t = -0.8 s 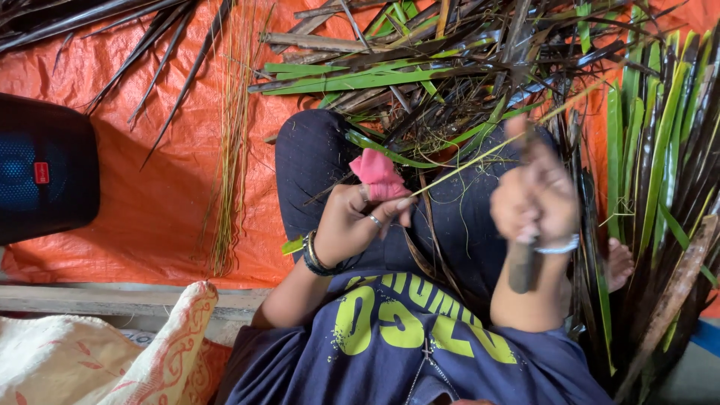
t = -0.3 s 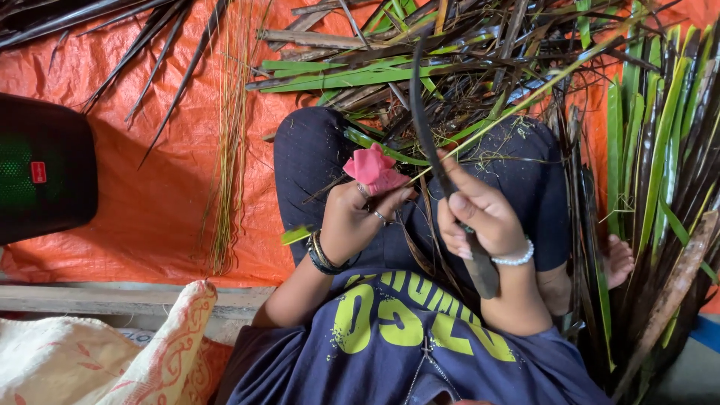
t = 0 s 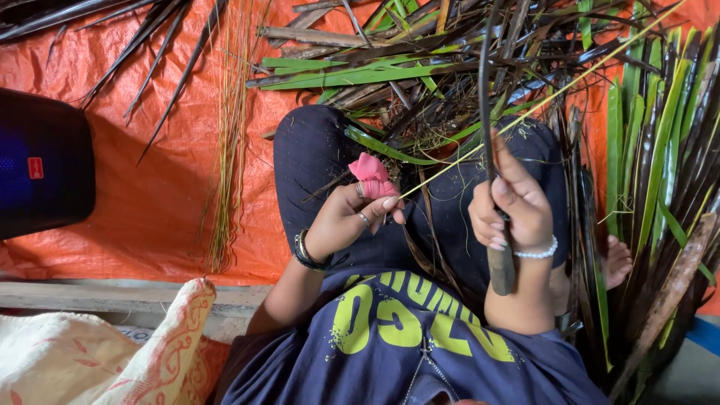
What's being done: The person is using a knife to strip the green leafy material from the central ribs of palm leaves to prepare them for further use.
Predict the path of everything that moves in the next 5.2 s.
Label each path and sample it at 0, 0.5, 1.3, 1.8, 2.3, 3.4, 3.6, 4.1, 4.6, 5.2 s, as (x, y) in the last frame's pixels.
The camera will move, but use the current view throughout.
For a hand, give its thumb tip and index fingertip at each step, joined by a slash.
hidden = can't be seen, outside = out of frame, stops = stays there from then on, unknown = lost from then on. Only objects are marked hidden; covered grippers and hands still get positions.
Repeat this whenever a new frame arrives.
curved knife with wooden handle: (488, 152) (460, 156) (477, 151) (544, 133) (484, 142) (493, 138) (527, 133) (550, 125) (429, 167) (488, 139)
thin palm leaf rib: (501, 132) (491, 140) (488, 137) (475, 140) (475, 128) (471, 139) (467, 145) (460, 151) (461, 147) (457, 140)
left hand: (394, 202)/(403, 201) (394, 195)/(399, 194) (382, 193)/(382, 192) (359, 194)/(362, 196) (368, 192)/(369, 189) (367, 195)/(369, 194) (355, 196)/(357, 199) (345, 201)/(350, 198) (361, 199)/(362, 194) (352, 202)/(354, 205)
right hand: (499, 184)/(491, 128) (473, 190)/(462, 141) (488, 179)/(478, 129) (549, 157)/(550, 98) (495, 172)/(493, 120) (502, 169)/(489, 116) (530, 160)/(517, 105) (543, 150)/(540, 95) (452, 191)/(434, 145) (497, 160)/(487, 109)

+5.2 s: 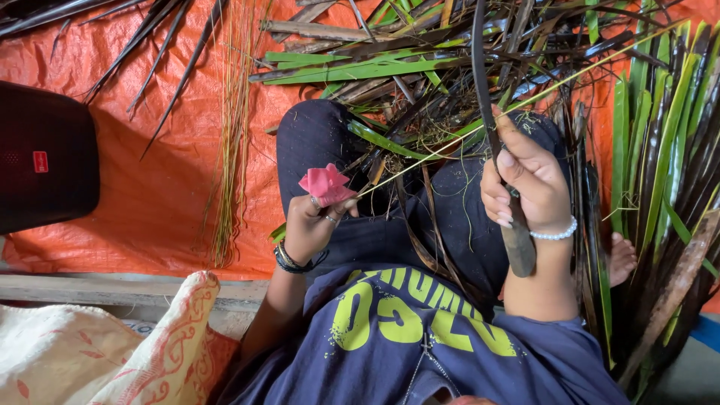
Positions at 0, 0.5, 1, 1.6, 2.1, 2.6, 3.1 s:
curved knife with wooden handle: (493, 137) (660, 120) (713, 242) (397, 182) (520, 136) (688, 245) (606, 168)
thin palm leaf rib: (461, 138) (422, 147) (250, 83) (469, 127) (429, 135) (216, 95) (338, 165)
left hand: (356, 200)/(357, 203) (288, 191)/(297, 194) (237, 171)/(244, 165) (354, 171)/(366, 173) (298, 164)/(313, 164) (188, 146)/(195, 137) (243, 69)/(234, 43)
right hand: (502, 159)/(492, 108) (675, 118)/(689, 62) outside (407, 189)/(394, 152) (524, 163)/(524, 163) outside (617, 157)/(643, 119)

